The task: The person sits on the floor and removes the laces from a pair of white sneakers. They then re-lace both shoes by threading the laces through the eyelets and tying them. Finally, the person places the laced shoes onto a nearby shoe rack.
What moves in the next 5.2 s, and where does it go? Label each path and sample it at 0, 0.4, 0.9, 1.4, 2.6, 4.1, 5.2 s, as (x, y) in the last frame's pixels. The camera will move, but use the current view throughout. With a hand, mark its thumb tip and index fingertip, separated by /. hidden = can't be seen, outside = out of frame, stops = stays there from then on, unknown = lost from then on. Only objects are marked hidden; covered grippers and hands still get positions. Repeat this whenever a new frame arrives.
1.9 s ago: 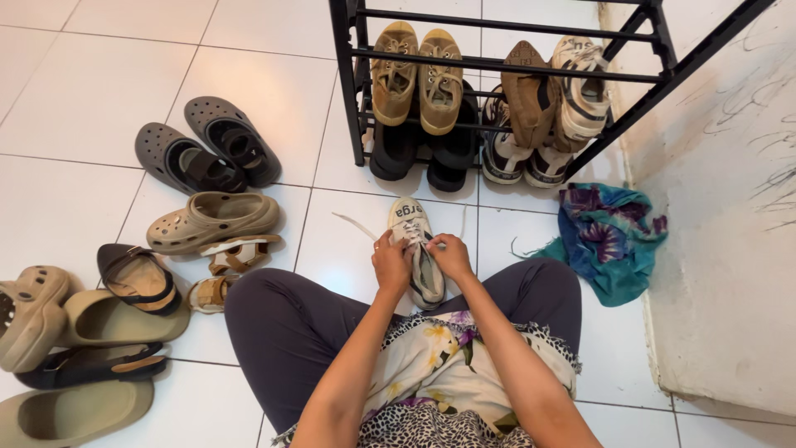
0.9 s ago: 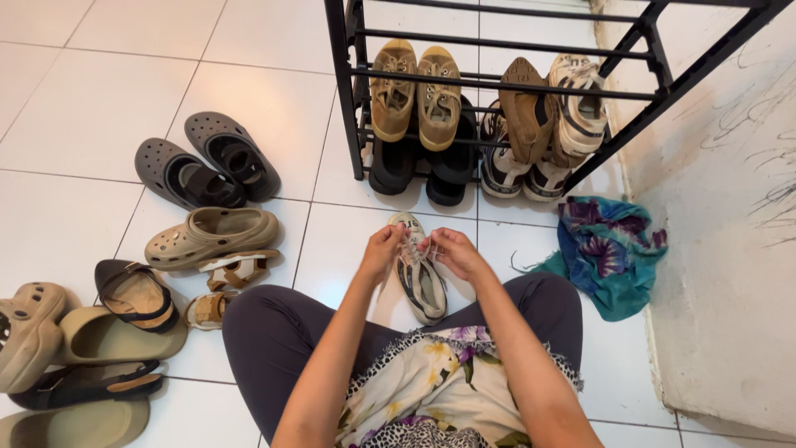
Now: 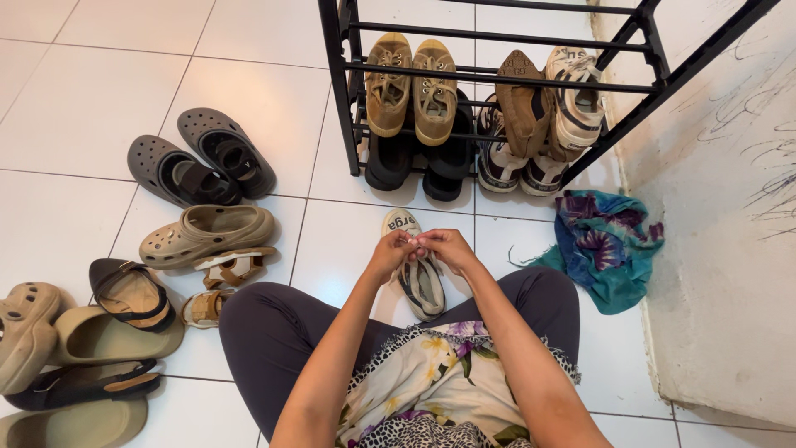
white sneaker with dark stripes: (414, 264) (414, 266) (414, 264) (413, 262) (411, 262) (530, 108) (524, 94)
left hand: (415, 241)/(414, 241) (416, 243)/(411, 242) (412, 236)/(410, 240) (406, 231)/(404, 234) (410, 277)/(396, 274) (503, 117)/(498, 123) (536, 131)/(497, 105)
right hand: (421, 239)/(417, 237) (419, 250)/(418, 255) (418, 246)/(418, 248) (428, 259)/(431, 255) (422, 290)/(430, 277) (563, 126)/(553, 135) (570, 131)/(598, 111)

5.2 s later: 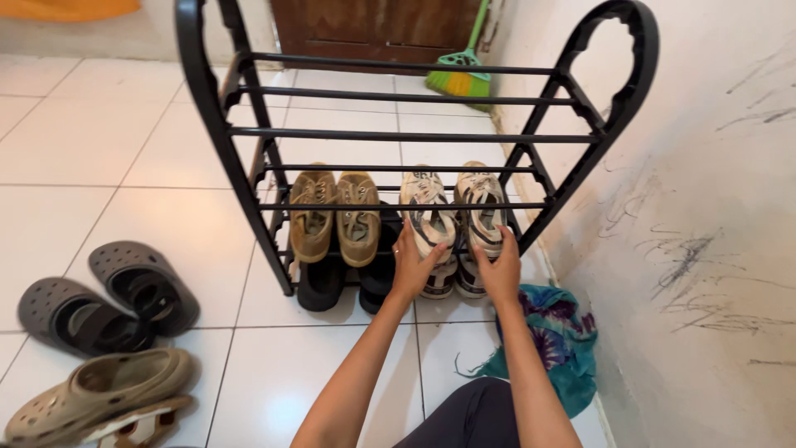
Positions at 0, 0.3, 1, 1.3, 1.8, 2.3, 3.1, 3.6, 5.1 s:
black pointed slingback flat: outside outside outside outside outside outside (291, 351) (297, 342) (320, 363)
black pointed slingback flat: outside outside outside outside outside outside (260, 360) (265, 357) (275, 358)
teal and purple cloth: (555, 342) (555, 342) (555, 342) (555, 342) (555, 342) (555, 342) (555, 342) (555, 342) (508, 330)
left hand: (444, 248)/(406, 221) (429, 260)/(394, 238) (150, 386)/(132, 381) outside outside outside (276, 383)/(248, 377) (286, 382)/(244, 377) (299, 399)/(301, 372)
right hand: (476, 246)/(498, 225) (472, 251)/(501, 231) (225, 400)/(224, 373) (162, 422)/(144, 380) outside outside (316, 399)/(317, 385) (316, 372)/(326, 348) (503, 346)/(517, 342)

